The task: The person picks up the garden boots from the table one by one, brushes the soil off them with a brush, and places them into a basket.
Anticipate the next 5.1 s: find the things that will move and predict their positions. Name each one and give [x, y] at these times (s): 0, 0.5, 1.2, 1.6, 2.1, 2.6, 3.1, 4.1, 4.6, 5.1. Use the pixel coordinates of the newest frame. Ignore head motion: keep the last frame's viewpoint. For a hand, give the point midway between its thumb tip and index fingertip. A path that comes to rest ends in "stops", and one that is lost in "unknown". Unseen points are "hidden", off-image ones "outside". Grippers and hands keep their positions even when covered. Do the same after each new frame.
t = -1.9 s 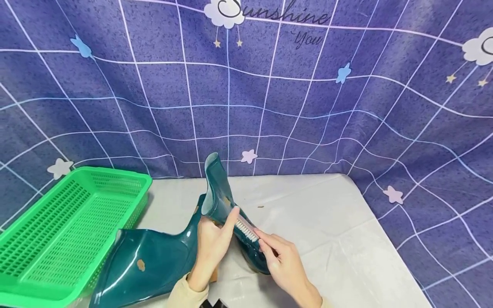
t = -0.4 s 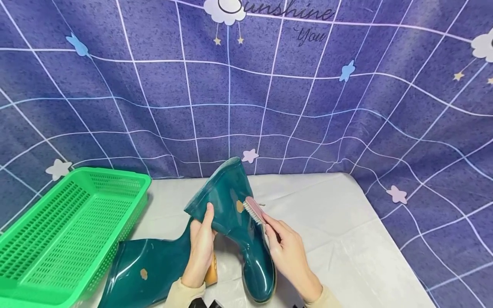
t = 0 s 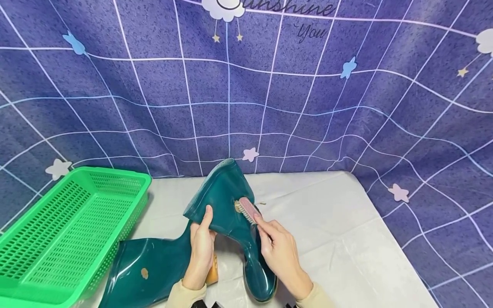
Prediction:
pink scrub brush: [252, 215] [253, 211] [250, 213] [263, 207] [260, 210] [260, 212] [259, 213] [267, 224] [262, 222] [258, 225]
right hand: [251, 222] [254, 219] [252, 222] [261, 217] [259, 218] [259, 219] [259, 219] [263, 226] [259, 226] [256, 228]

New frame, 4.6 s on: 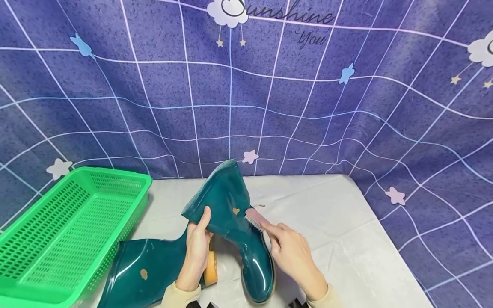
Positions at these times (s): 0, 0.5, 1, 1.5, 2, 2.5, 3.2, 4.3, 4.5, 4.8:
pink scrub brush: [262, 222] [258, 226] [253, 226] [251, 226] [251, 225] [250, 217] [252, 220] [250, 220] [246, 217] [248, 217]
right hand: [259, 227] [256, 229] [252, 230] [250, 230] [250, 228] [252, 222] [251, 226] stops

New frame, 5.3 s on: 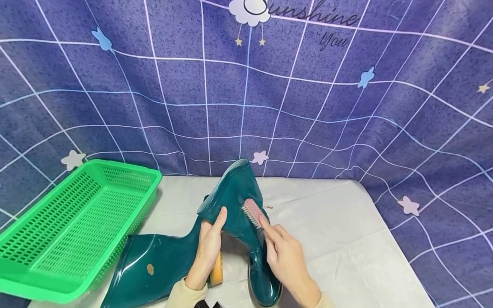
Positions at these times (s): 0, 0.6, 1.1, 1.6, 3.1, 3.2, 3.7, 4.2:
pink scrub brush: [257, 216] [258, 221] [260, 223] [264, 224] [276, 230] [281, 227] [284, 222] [277, 216]
right hand: [259, 226] [259, 228] [260, 230] [264, 230] [275, 230] [278, 231] [281, 225] [277, 220]

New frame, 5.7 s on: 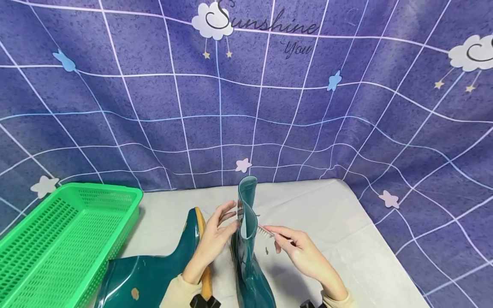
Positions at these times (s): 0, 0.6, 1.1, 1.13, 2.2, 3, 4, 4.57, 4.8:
teal rubber garden boot: [248, 246] [254, 249] [254, 242] [254, 241] [232, 238] [232, 239] [213, 238] [204, 236] [199, 236]
pink scrub brush: [271, 234] [297, 222] [299, 219] [299, 220] [277, 219] [287, 242] [284, 246] stops
left hand: [232, 212] [245, 222] [237, 215] [235, 215] [223, 240] [224, 242] [205, 245] [196, 241] [191, 240]
right hand: [264, 231] [282, 221] [288, 216] [288, 216] [275, 221] [288, 247] [285, 250] stops

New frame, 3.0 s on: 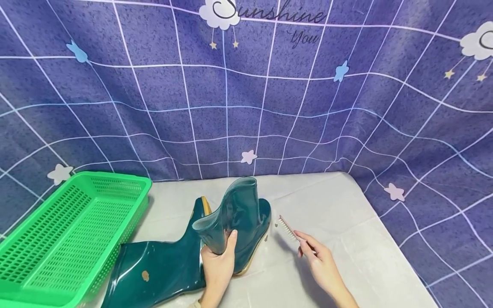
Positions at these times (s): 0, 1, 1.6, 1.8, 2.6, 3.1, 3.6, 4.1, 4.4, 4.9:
teal rubber garden boot: [237, 228] [219, 225] [210, 224] [206, 223] [190, 224] [178, 223] [171, 224] [163, 221] [157, 220] [145, 221]
pink scrub brush: [291, 232] [288, 236] [287, 236] [287, 236] [286, 239] [285, 239] [285, 240] [284, 242] stops
left hand: [230, 230] [211, 232] [203, 227] [198, 226] [182, 224] [170, 224] [163, 223] [154, 221] [147, 220] [136, 221]
right hand: [291, 236] [289, 239] [287, 240] [287, 241] [285, 243] [285, 243] [284, 244] [283, 244] stops

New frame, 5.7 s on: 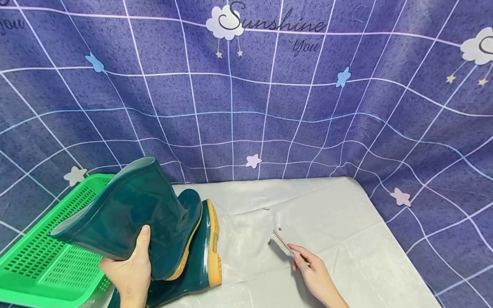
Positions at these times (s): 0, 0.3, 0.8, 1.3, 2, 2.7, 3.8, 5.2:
teal rubber garden boot: [142, 222] [142, 222] [144, 222] [135, 221] [119, 219] [90, 221] [57, 225] [51, 234]
left hand: [132, 221] [132, 222] [134, 222] [127, 220] [111, 219] [78, 224] [19, 237] [7, 243]

